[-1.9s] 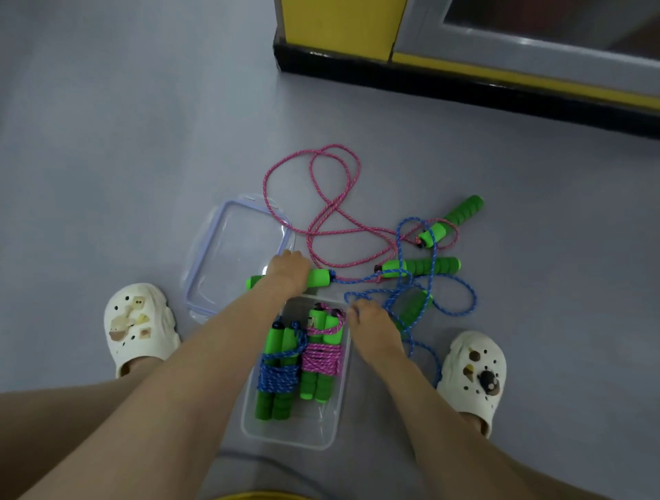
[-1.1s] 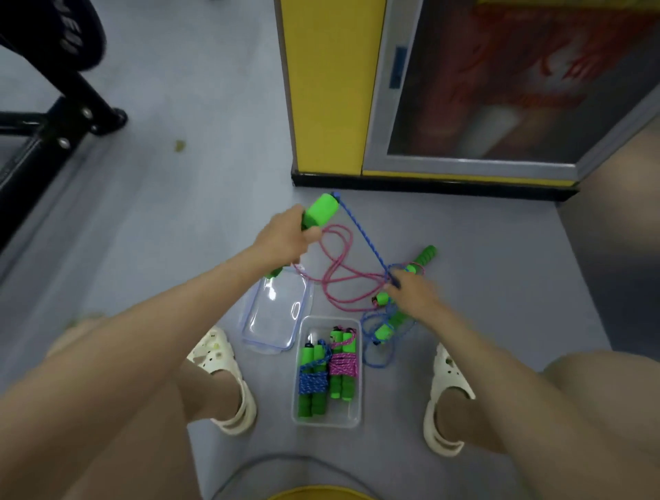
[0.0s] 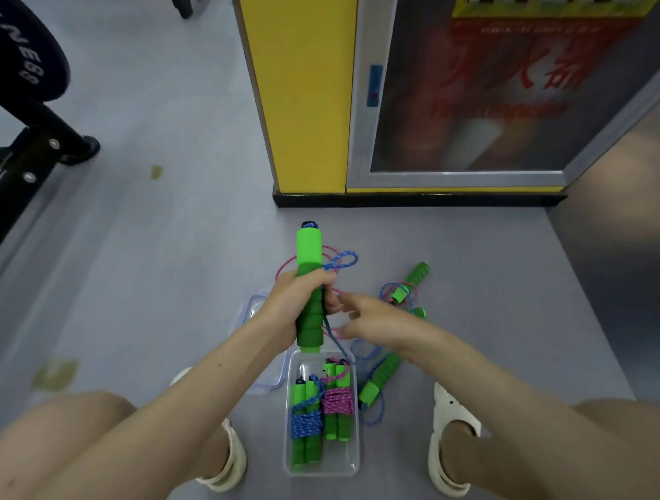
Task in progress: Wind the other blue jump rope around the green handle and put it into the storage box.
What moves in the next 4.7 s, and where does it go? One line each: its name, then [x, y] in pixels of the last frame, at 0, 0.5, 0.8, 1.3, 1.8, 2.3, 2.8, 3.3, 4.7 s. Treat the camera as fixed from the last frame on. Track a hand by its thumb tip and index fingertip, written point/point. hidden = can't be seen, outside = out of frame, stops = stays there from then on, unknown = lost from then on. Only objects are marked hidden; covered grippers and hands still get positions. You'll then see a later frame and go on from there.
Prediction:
blue jump rope with green handles: [311, 289] [310, 289] [288, 276] [337, 304] [326, 295] [296, 289] [297, 281] [330, 292] [317, 281]
left hand: [334, 279]/[332, 284] [334, 267]/[329, 273] [310, 261]/[302, 264] [357, 323]/[350, 314] [345, 307]/[342, 305] [317, 272]/[309, 275] [308, 294]/[303, 292] [346, 307]/[343, 308] [336, 288]/[334, 289]
right hand: [335, 334]/[327, 307] [318, 352]/[315, 310] [350, 342]/[369, 347] [362, 303]/[359, 304] [358, 310]/[348, 289] [338, 352]/[337, 331] [354, 297]/[362, 319] [351, 268]/[330, 282] [356, 282]/[337, 283]

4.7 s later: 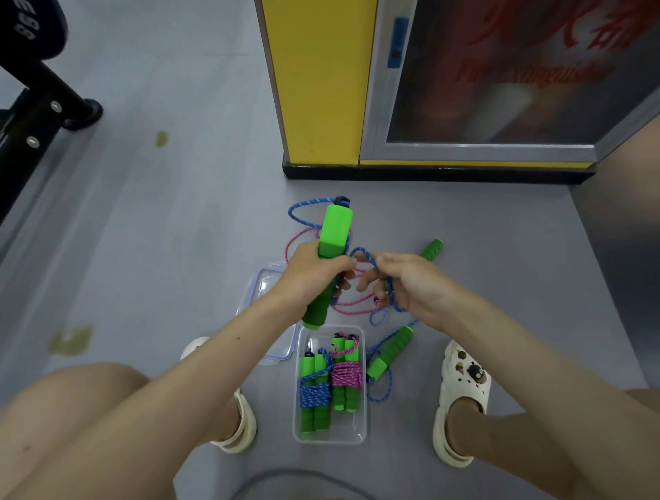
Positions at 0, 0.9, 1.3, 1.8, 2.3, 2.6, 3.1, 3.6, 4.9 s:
blue jump rope with green handles: [332, 256] [316, 252] [270, 237] [342, 257] [333, 258] [304, 246] [255, 231] [350, 259] [253, 227]
left hand: [353, 264]/[350, 265] [333, 233]/[333, 232] [289, 222]/[280, 223] [369, 266]/[360, 267] [358, 249]/[355, 250] [329, 228]/[318, 231] [270, 233]/[267, 232] [388, 272]/[369, 275] [275, 212]/[263, 215]
right hand: [373, 258]/[353, 259] [360, 266]/[357, 235] [395, 297]/[403, 307] [374, 256]/[353, 265] [357, 257]/[368, 251] [357, 291]/[364, 281] [379, 282]/[394, 312] [378, 245]/[360, 273] [385, 299]/[388, 307]

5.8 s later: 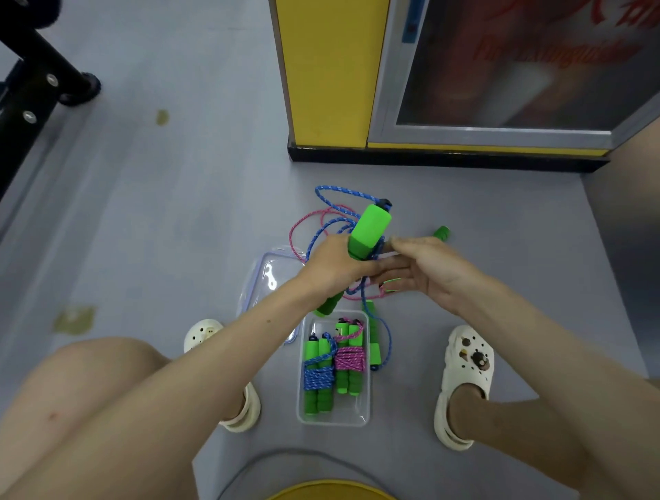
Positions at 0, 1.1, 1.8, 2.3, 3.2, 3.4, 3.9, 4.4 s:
blue jump rope with green handles: [360, 247] [270, 205] [363, 244] [342, 231] [331, 228] [374, 254] [380, 259] [368, 252]
left hand: [381, 268]/[371, 266] [292, 208]/[284, 210] [394, 266]/[383, 256] [358, 218]/[351, 220] [353, 230]/[340, 232] [404, 259]/[379, 250] [410, 260]/[401, 254] [372, 212]/[377, 224]
right hand: [385, 240]/[372, 253] [390, 278]/[393, 292] [384, 222]/[381, 241] [370, 298]/[357, 273] [389, 238]/[392, 259] [401, 222]/[398, 237] [418, 222]/[404, 226] [359, 254]/[360, 240]

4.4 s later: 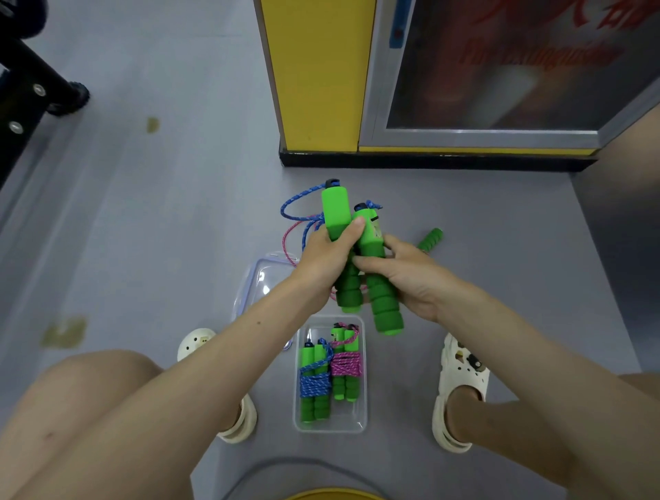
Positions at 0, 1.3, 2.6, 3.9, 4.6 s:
blue jump rope with green handles: [359, 258] [358, 258] [348, 263] [355, 270] [363, 269]
left hand: [362, 218]/[367, 229] [371, 230]/[361, 233] [353, 222]/[354, 232] [381, 280]/[381, 264] [380, 281]/[386, 276]
right hand: [349, 261]/[351, 246] [360, 243]/[359, 238] [345, 257]/[355, 248] [358, 250]/[356, 248] [390, 237]/[380, 204]

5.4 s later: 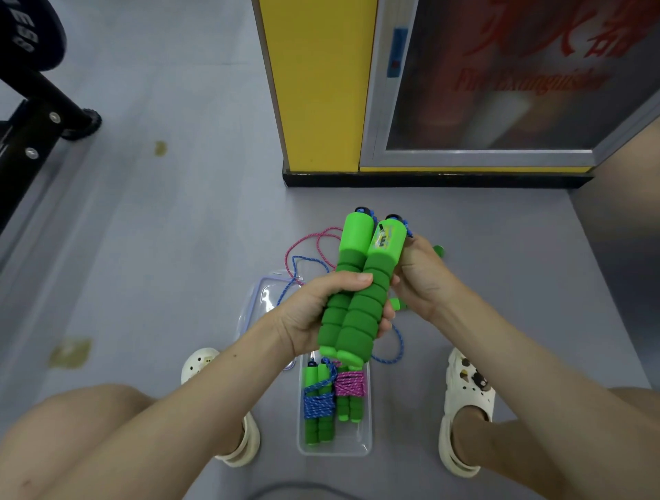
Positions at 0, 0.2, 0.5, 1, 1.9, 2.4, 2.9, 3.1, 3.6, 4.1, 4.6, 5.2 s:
blue jump rope with green handles: [362, 285] [359, 289] [362, 294] [354, 280] [344, 269] [339, 268] [354, 272] [361, 272] [367, 284] [376, 282] [377, 277] [360, 264]
left hand: [383, 289]/[402, 288] [381, 304]/[391, 294] [375, 308]/[388, 298] [366, 290]/[387, 283] [369, 277]/[372, 265] [363, 280]/[346, 264] [360, 281]/[344, 269] [356, 285]/[353, 258] [390, 293]/[371, 263] [371, 266]/[381, 276] [373, 266]/[386, 272] [374, 290]/[361, 267]
right hand: [368, 251]/[367, 248] [370, 268]/[367, 270] [378, 273]/[367, 269] [389, 253]/[401, 248] [374, 256]/[367, 265] [362, 278]/[361, 300] [349, 254]/[366, 297] [353, 246]/[370, 288] [360, 256]/[368, 280] [382, 243]/[394, 274] [387, 232]/[379, 260] [379, 238]/[392, 279]

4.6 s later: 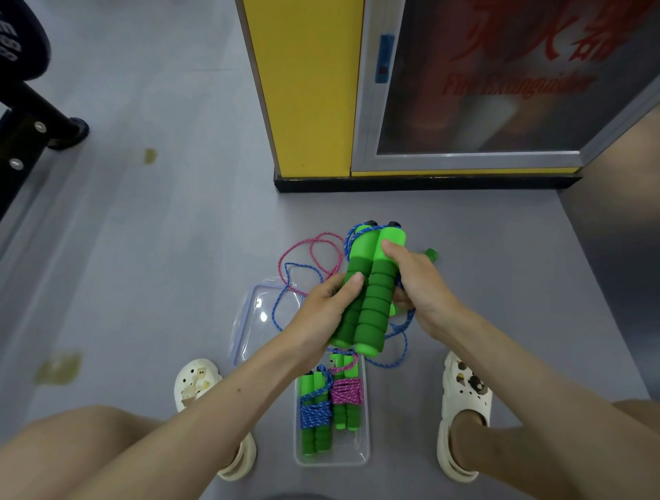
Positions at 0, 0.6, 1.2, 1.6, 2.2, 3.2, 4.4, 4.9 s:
blue jump rope with green handles: [369, 287] [351, 274] [348, 269] [354, 269] [366, 282] [352, 274] [352, 272] [360, 270]
left hand: [365, 276]/[378, 281] [366, 299]/[353, 277] [342, 289]/[329, 259] [312, 305]/[330, 259] [366, 273]/[346, 269] [362, 298]/[359, 288] [342, 308]/[329, 249] [365, 271]/[367, 280]
right hand: [378, 240]/[371, 269] [369, 247]/[383, 288] [363, 296]/[347, 298] [359, 302]/[342, 288] [365, 260]/[371, 286] [379, 268]/[376, 285] [348, 256]/[369, 295] [371, 239]/[384, 280]

